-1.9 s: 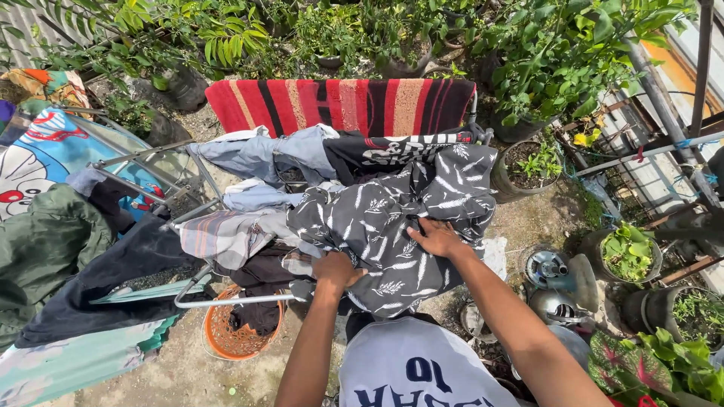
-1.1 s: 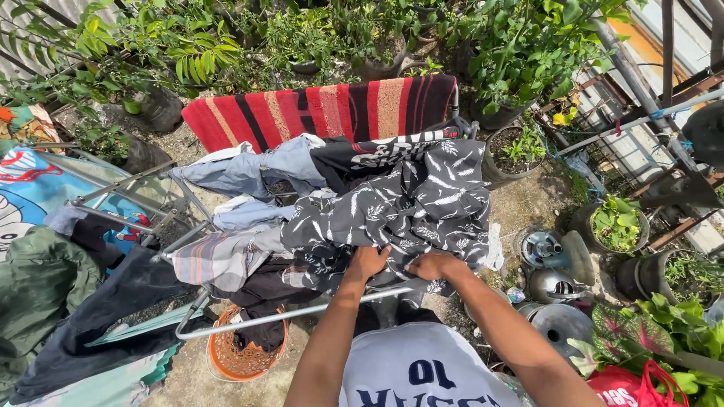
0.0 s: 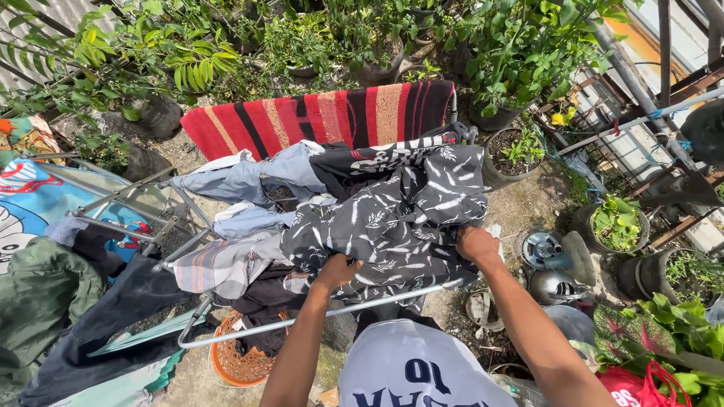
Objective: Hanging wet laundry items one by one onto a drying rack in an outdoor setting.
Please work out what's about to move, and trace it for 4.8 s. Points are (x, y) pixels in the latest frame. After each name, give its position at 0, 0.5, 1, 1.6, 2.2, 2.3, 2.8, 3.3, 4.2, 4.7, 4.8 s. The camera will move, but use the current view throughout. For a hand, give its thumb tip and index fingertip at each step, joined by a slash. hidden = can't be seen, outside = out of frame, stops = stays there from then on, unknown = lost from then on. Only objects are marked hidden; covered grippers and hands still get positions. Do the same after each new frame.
black garment with white leaf print: (390, 224) (394, 224) (393, 227) (395, 228) (391, 228) (390, 231) (382, 227) (375, 229) (384, 230) (384, 236) (389, 237)
left hand: (361, 268)/(354, 267) (366, 270)/(361, 271) (384, 245)/(385, 248) (362, 223)/(346, 209) (393, 208)/(388, 199) (414, 203)/(409, 193) (433, 193)/(430, 194) (422, 201)/(417, 186) (394, 196)/(386, 184) (352, 238)/(351, 231) (355, 240)/(353, 233)
right hand: (462, 238)/(468, 243) (416, 250)/(412, 253) (463, 206)/(465, 202) (433, 214)/(439, 209) (479, 183)/(492, 169) (490, 189)/(508, 182) (486, 221)/(486, 226) (455, 240)/(470, 235) (459, 228)/(468, 203) (418, 228)/(431, 226) (428, 227)/(443, 220)

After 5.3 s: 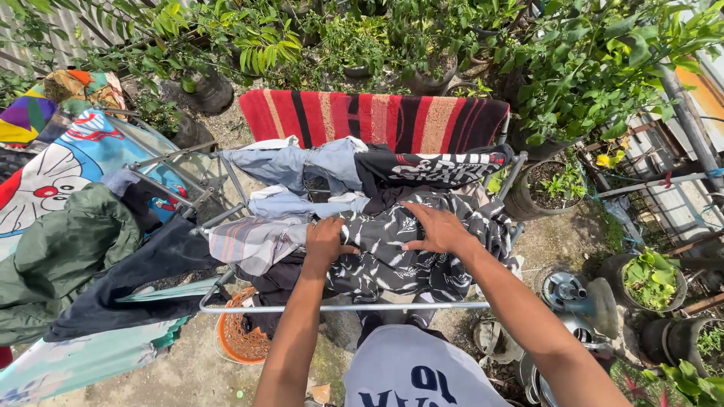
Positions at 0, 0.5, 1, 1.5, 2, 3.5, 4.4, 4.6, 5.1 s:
black garment with white leaf print: (416, 249) (418, 248) (409, 252) (410, 253) (416, 254) (495, 190) stops
black shorts with brown patch: (260, 322) (260, 322) (260, 322) (260, 322) (260, 322) (260, 322) (270, 312) (270, 312) (244, 333)
left hand: (356, 252)/(342, 223) (356, 244)/(349, 229) (348, 250)/(344, 227) (341, 256)/(335, 219) (330, 285)/(312, 263) (231, 398)/(232, 392) (260, 343)/(259, 339) (260, 344)/(259, 341) (251, 351)/(245, 350)
right hand: (401, 248)/(404, 204) (434, 240)/(429, 233) (391, 243)/(393, 229) (401, 236)/(400, 226) (378, 270)/(367, 252) (266, 354)/(259, 339) (302, 319)/(302, 316) (310, 321)/(310, 313) (252, 326)/(250, 321)

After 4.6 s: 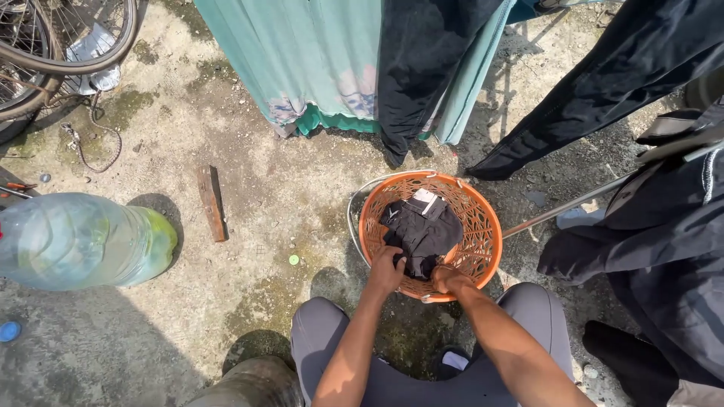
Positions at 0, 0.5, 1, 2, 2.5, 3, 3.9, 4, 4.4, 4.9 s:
black shorts with brown patch: (422, 233) (431, 229) outside hidden hidden hidden hidden hidden hidden hidden
left hand: (404, 257)/(402, 251) (431, 266)/(411, 249) outside/(594, 117) unknown
right hand: (434, 291)/(436, 282) (454, 236)/(457, 227) outside unknown

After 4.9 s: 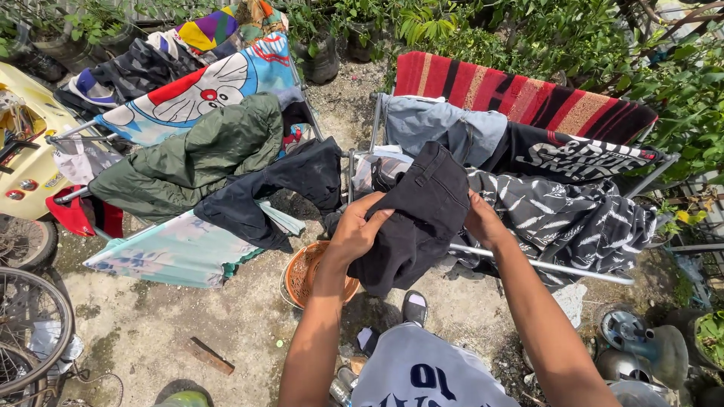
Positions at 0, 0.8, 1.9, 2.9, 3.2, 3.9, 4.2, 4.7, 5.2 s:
black shorts with brown patch: (416, 220) (399, 225) (433, 219) (428, 219) (438, 231) (426, 235) (428, 238) stops
left hand: (390, 206)/(405, 205) (362, 203)/(373, 198) (378, 197)/(374, 197) (354, 212)/(348, 217) (355, 191)/(349, 200) (351, 226)/(345, 222) (344, 210)/(339, 197) (364, 236)/(364, 233) (396, 245)/(400, 229)
right hand: (473, 190)/(451, 182) (439, 219)/(443, 185) (505, 182)/(507, 185) (490, 232)/(502, 226) (531, 225)/(537, 213) (503, 244)/(500, 235) (513, 236)/(512, 229) (484, 263)/(488, 255) (452, 256)/(455, 237)

